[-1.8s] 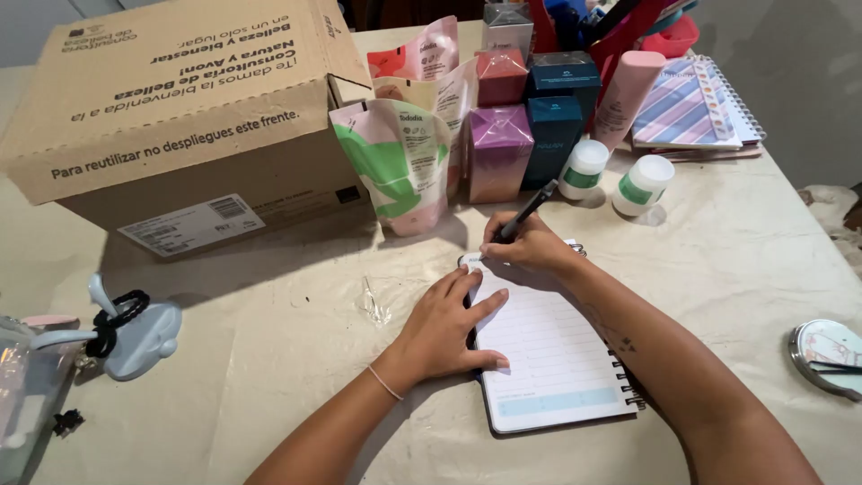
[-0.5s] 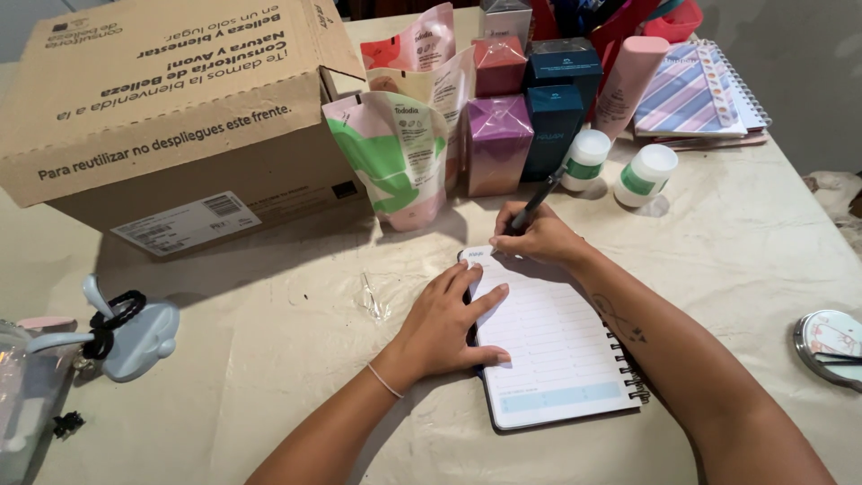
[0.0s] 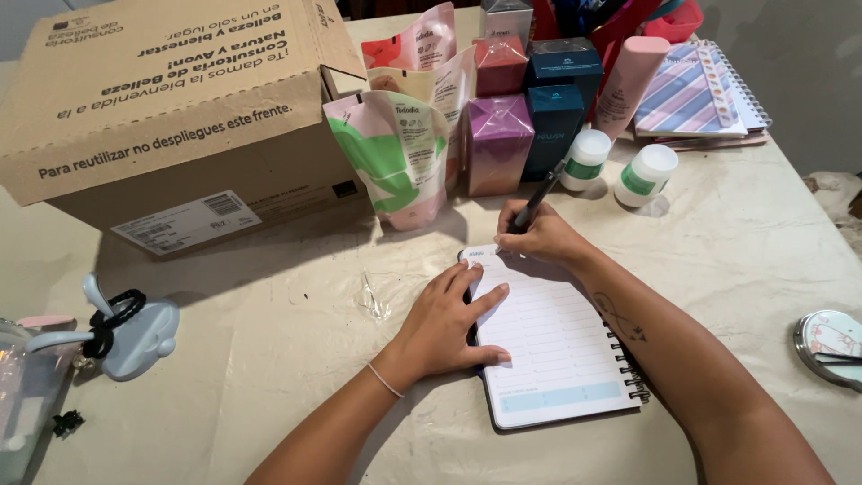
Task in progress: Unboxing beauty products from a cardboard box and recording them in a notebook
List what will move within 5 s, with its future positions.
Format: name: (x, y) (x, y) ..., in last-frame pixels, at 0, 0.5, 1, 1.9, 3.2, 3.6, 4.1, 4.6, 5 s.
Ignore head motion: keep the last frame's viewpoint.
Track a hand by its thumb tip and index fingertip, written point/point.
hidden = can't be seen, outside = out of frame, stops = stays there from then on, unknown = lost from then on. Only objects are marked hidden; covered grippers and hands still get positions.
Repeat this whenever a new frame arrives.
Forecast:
black pen: (532, 206) (533, 205) (534, 203) (535, 201) (548, 182) (553, 187) (559, 206) (342, 233) (221, 141)
cardboard box with lid: (186, 136) (186, 136) (186, 136) (186, 136) (186, 136) (192, 132) (193, 130) (178, 121) (159, 127)
left hand: (508, 362)/(506, 287) (508, 363)/(506, 287) (507, 362)/(505, 288) (508, 362)/(506, 286) (357, 212)/(349, 196) (214, 192)/(177, 136) (186, 122)/(184, 105) (62, 137)/(83, 125) (36, 93)/(65, 102)
right hand: (498, 244)/(497, 235) (497, 242)/(497, 235) (498, 240)/(498, 233) (500, 239)/(500, 234) (508, 219)/(514, 212) (510, 222)/(518, 219) (520, 196)/(511, 207) (357, 236)/(304, 205) (217, 129)/(205, 111)

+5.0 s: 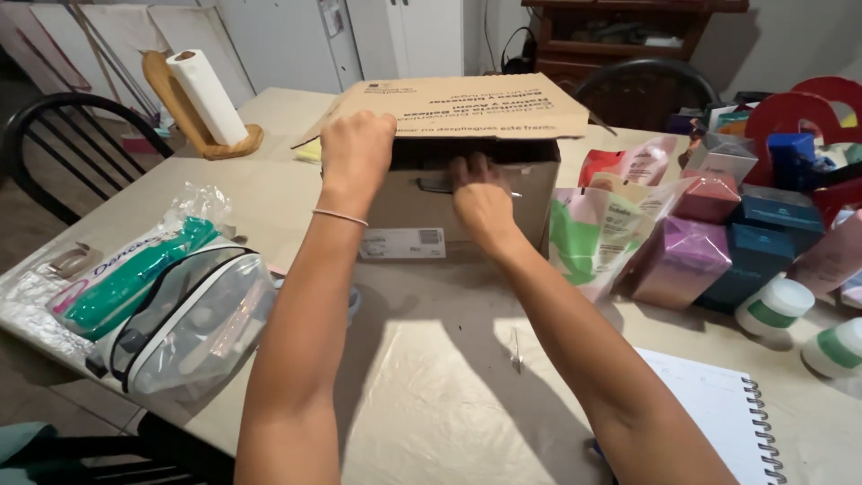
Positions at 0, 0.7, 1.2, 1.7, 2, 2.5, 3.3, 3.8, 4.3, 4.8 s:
black pen: (461, 187) (486, 251) (484, 251) (485, 259) (483, 253) (488, 259) (502, 268) (493, 261) (490, 263) (482, 258)
cardboard box with lid: (442, 168) (432, 192) (435, 191) (432, 195) (433, 198) (434, 197) (440, 182) (442, 166) (439, 172) (439, 172)
white lotion bottle with blue pump: hidden (429, 206) (429, 206) (429, 206) (429, 206) (429, 206) (429, 206) (429, 206) (448, 214) (428, 232)
left hand: (376, 128)/(386, 137) (345, 75)/outside (346, 130)/(332, 116) (332, 155)/(319, 123) (327, 148)/(323, 133) (341, 192)/(331, 171) (360, 209)/(346, 190) (379, 182)/(363, 153) (475, 174)/(479, 176) (502, 209)/(504, 210)
right hand: (463, 178)/(460, 164) (488, 232)/(495, 237) (483, 233)/(492, 230) (490, 247)/(492, 237) (486, 241)/(490, 230) (493, 246)/(482, 211) (526, 264)/(493, 209) (510, 252)/(490, 213) (505, 244)/(494, 215) (501, 238)/(491, 217)

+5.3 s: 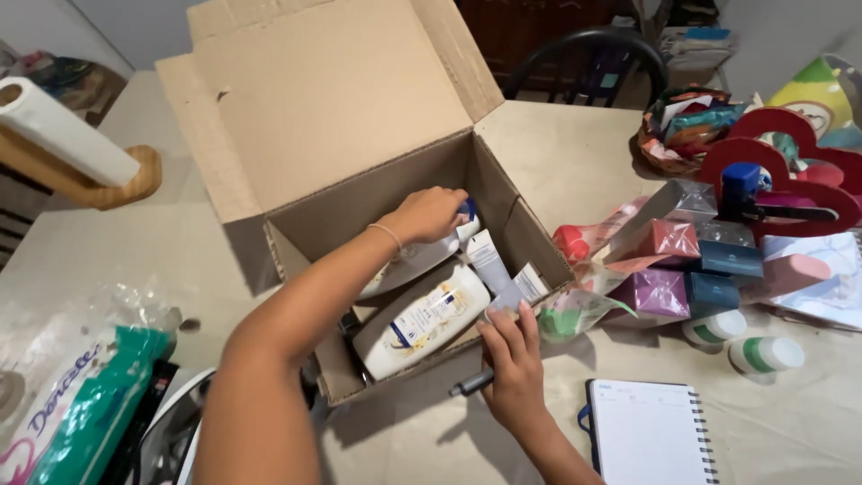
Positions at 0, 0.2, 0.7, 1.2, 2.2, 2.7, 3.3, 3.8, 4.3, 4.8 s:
black pen: (485, 379) (482, 379) (489, 383) (584, 413) outside outside (586, 462) (586, 458) (581, 476) (742, 405)
cardboard box with lid: (404, 236) (405, 239) (397, 265) (390, 286) stops
white lotion bottle with blue pump: (415, 259) (398, 268) (427, 253) (535, 358) (567, 444) (560, 427) (549, 408) (526, 400) (520, 418) (536, 439)
left hand: (465, 218)/(460, 207) (434, 222)/(432, 218) (444, 207)/(408, 166) (599, 302)/(565, 286) (556, 356)/(555, 371) (540, 337)/(537, 351) (581, 347)/(558, 319) (528, 408)/(533, 355) (507, 372)/(481, 308) (534, 406)/(491, 343)
right hand: (493, 344)/(481, 326) (496, 347)/(480, 326) (496, 354)/(481, 328) (556, 436)/(527, 415) outside outside/(562, 468) (588, 437)/(543, 439) (590, 422)/(558, 393) (593, 442)/(558, 406) (761, 400)/(699, 380)

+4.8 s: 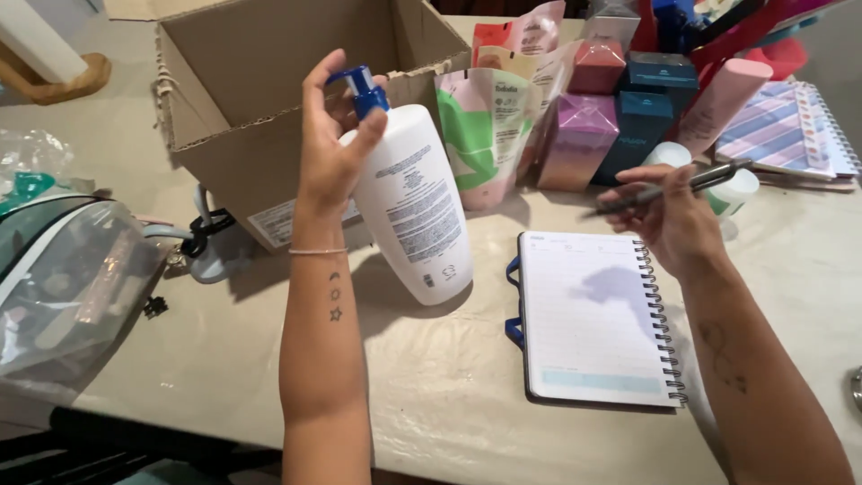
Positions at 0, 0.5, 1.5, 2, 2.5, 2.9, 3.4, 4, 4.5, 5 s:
black pen: (663, 190) (590, 215) (583, 224) (584, 225) (588, 222) (589, 220) (587, 221) (591, 218) stops
left hand: (383, 115)/(343, 60) (397, 136)/(337, 51) stops
right hand: (679, 169)/(618, 179) (553, 227)/(559, 227) (537, 249)/(543, 246) (539, 249)/(542, 248) (542, 249)/(548, 247) (545, 249)/(549, 248) (546, 247)/(550, 247) (549, 247)/(552, 247) (551, 247)/(553, 245) (555, 245)/(560, 243)

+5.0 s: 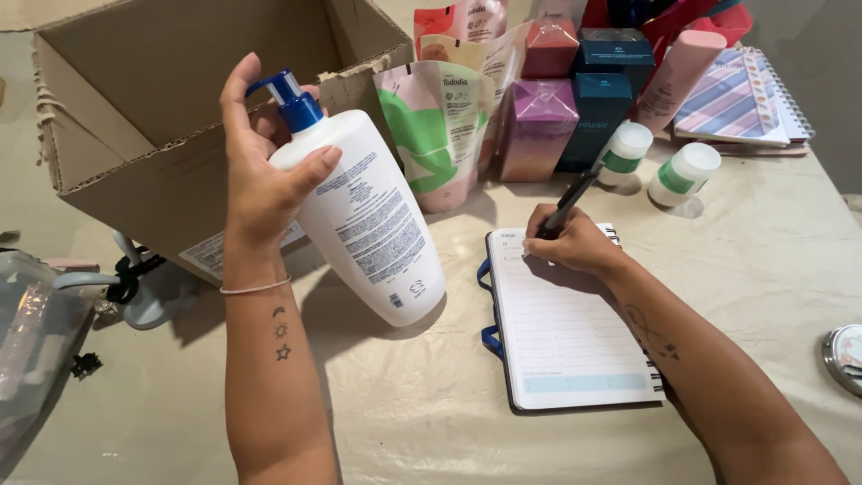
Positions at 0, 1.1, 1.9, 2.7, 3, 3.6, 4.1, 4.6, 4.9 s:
black pen: (563, 210) (563, 209) (637, 168) (584, 216) (586, 214) (586, 215) (596, 204) stops
left hand: (334, 150)/(256, 62) (334, 151)/(257, 63) (342, 154)/(262, 62) (338, 151)/(261, 61) (339, 150)/(261, 59) (339, 150)/(259, 61) (340, 136)/(254, 65) (345, 135)/(261, 72) (345, 149)/(265, 58)
right hand: (525, 242)/(530, 241) (527, 242)/(532, 242) (577, 205)/(582, 203) (542, 248)/(552, 246) (544, 245)/(554, 246) (547, 245)/(555, 246) (552, 243)/(563, 241) stops

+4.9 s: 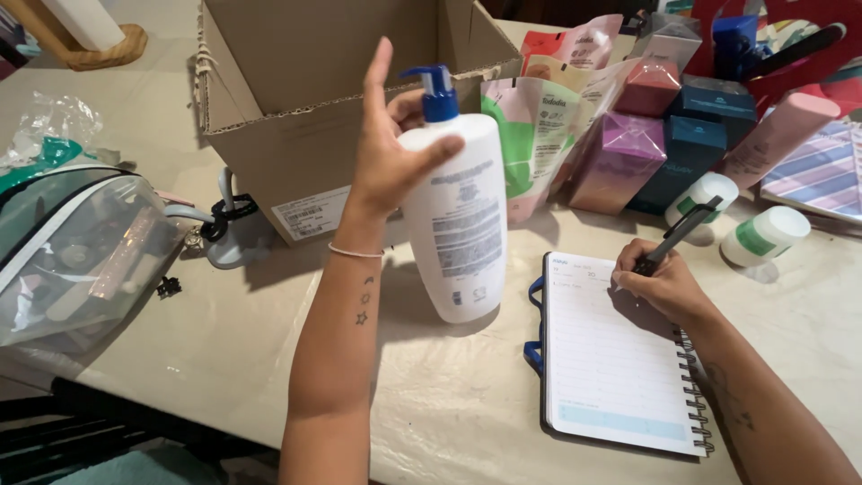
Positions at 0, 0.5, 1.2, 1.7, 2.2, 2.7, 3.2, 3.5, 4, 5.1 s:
black pen: (665, 245) (663, 246) (659, 246) (656, 243) (661, 244) (662, 246) (663, 247) (665, 247) (665, 246) (676, 263)
white lotion bottle with blue pump: (455, 216) (462, 220) (483, 258) (471, 231) (467, 92) (463, 103) (452, 100) (453, 102) (450, 101) (497, 127)
left hand: (457, 139)/(400, 49) (463, 179)/(447, 113) (493, 285)/(452, 175) (501, 280)/(462, 229) (412, 64)/(481, 60) (413, 72)/(464, 59) (401, 70)/(446, 59) (401, 72)/(446, 58) (399, 73)/(445, 56) (536, 193)/(499, 134)
right hand: (611, 275)/(626, 276) (611, 279)/(619, 274) (610, 280)/(614, 274) (608, 273)/(612, 266) (610, 276)/(616, 270) (614, 277)/(618, 269) stops

